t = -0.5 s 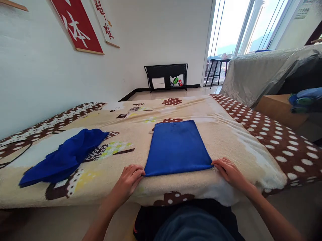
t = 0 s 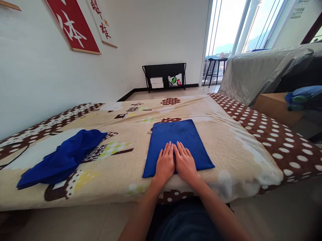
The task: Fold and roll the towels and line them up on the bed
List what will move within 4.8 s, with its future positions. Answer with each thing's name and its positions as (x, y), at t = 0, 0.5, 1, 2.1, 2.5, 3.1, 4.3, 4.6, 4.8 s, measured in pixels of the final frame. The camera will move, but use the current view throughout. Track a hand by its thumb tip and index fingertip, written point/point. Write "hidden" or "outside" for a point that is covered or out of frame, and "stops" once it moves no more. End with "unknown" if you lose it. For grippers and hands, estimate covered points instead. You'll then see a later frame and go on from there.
blue towel: (176, 142) (176, 148) (174, 150) (176, 147) stops
left hand: (173, 156)/(175, 145) (160, 146)/(161, 134) (160, 129)/(157, 125) (172, 133)/(170, 128) (168, 142)/(167, 135) (152, 178)/(158, 164) (141, 180)/(148, 178) (144, 178)/(147, 178) (145, 173)/(147, 171)
right hand: (175, 156)/(171, 147) (188, 141)/(185, 133) (183, 125)/(185, 121) (179, 132)/(180, 127) (182, 144)/(181, 136) (206, 171)/(199, 160) (218, 173)/(211, 170) (215, 166)/(211, 162) (213, 162)/(210, 159)

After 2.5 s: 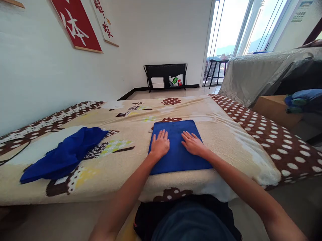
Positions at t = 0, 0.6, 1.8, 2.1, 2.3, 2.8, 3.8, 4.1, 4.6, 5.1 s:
left hand: (169, 142)/(168, 134) (153, 176)/(158, 163) (142, 178)/(149, 175) (145, 176)/(148, 176) (146, 171)/(148, 169) (146, 171)/(150, 169) (158, 183)/(162, 171) (155, 181)/(157, 170) stops
right hand: (183, 143)/(182, 136) (206, 170)/(199, 159) (218, 172)/(211, 170) (215, 165)/(211, 161) (213, 161)/(210, 159) (213, 163)/(209, 161) (197, 176)/(192, 164) (212, 173)/(205, 165) (211, 165)/(209, 162) (212, 171)/(205, 165)

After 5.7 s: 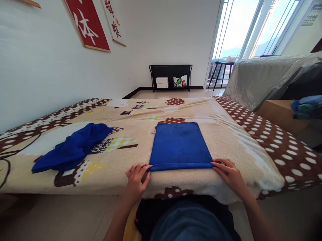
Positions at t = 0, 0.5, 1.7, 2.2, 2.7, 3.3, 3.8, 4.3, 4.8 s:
left hand: (148, 172)/(152, 167) (147, 172)/(150, 169) (169, 171)/(173, 160) (161, 170)/(165, 161) (162, 164)/(162, 155) (161, 161)/(161, 153) (170, 158)/(169, 150) (151, 172)/(157, 166) (150, 160)/(154, 156)
right hand: (215, 169)/(210, 164) (216, 168)/(212, 164) (200, 168)/(194, 159) (199, 167)/(197, 158) (199, 161)/(198, 153) (198, 158)/(197, 150) (191, 155)/(190, 149) (212, 168)/(205, 162) (210, 156)/(207, 153)

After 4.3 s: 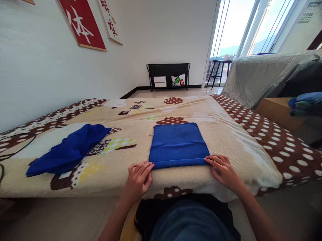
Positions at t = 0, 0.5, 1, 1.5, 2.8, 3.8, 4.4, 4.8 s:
left hand: (150, 173)/(156, 166) (149, 161)/(152, 156) (171, 164)/(179, 158) (162, 155)/(162, 149) (152, 154)/(155, 147) (150, 162)/(156, 154) (163, 156)/(163, 149) (165, 152)/(164, 146)
right hand: (211, 167)/(204, 161) (209, 155)/(206, 152) (192, 161)/(185, 156) (196, 153)/(197, 148) (204, 151)/(201, 146) (208, 154)/(202, 152) (195, 151)/(195, 146) (193, 146)/(194, 143)

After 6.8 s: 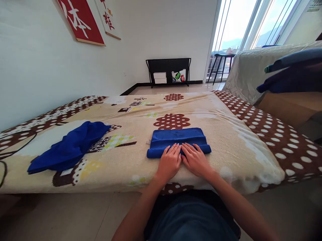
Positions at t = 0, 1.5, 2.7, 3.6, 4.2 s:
left hand: (179, 156)/(182, 147) (174, 145)/(174, 141) (154, 161)/(160, 152) (164, 157)/(173, 146) (153, 162)/(160, 151)
right hand: (183, 155)/(180, 146) (182, 144)/(181, 141) (208, 157)/(201, 149) (192, 154)/(184, 146) (204, 157)/(198, 147)

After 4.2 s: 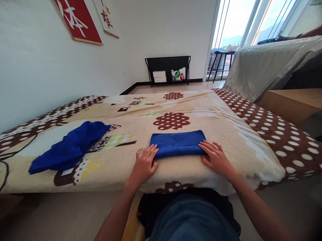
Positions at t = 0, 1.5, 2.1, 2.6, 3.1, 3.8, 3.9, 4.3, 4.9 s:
blue towel: (178, 145) (178, 148) (177, 148) (177, 147) (177, 143) (177, 141) (177, 141) (187, 133) (187, 126)
left hand: (153, 161)/(160, 150) (154, 162)/(158, 151) (170, 154)/(175, 144) (154, 155)/(158, 148) (175, 151)/(177, 139) (160, 148)/(160, 140) (160, 147)/(160, 139) (168, 158)/(168, 146) (191, 166)/(185, 157)
right hand: (204, 156)/(198, 146) (205, 155)/(197, 146) (184, 154)/(178, 144) (204, 150)/(197, 143) (183, 149)/(178, 138) (197, 144)/(194, 135) (197, 145)/(194, 136) (204, 118)/(204, 114) (176, 99)/(180, 100)

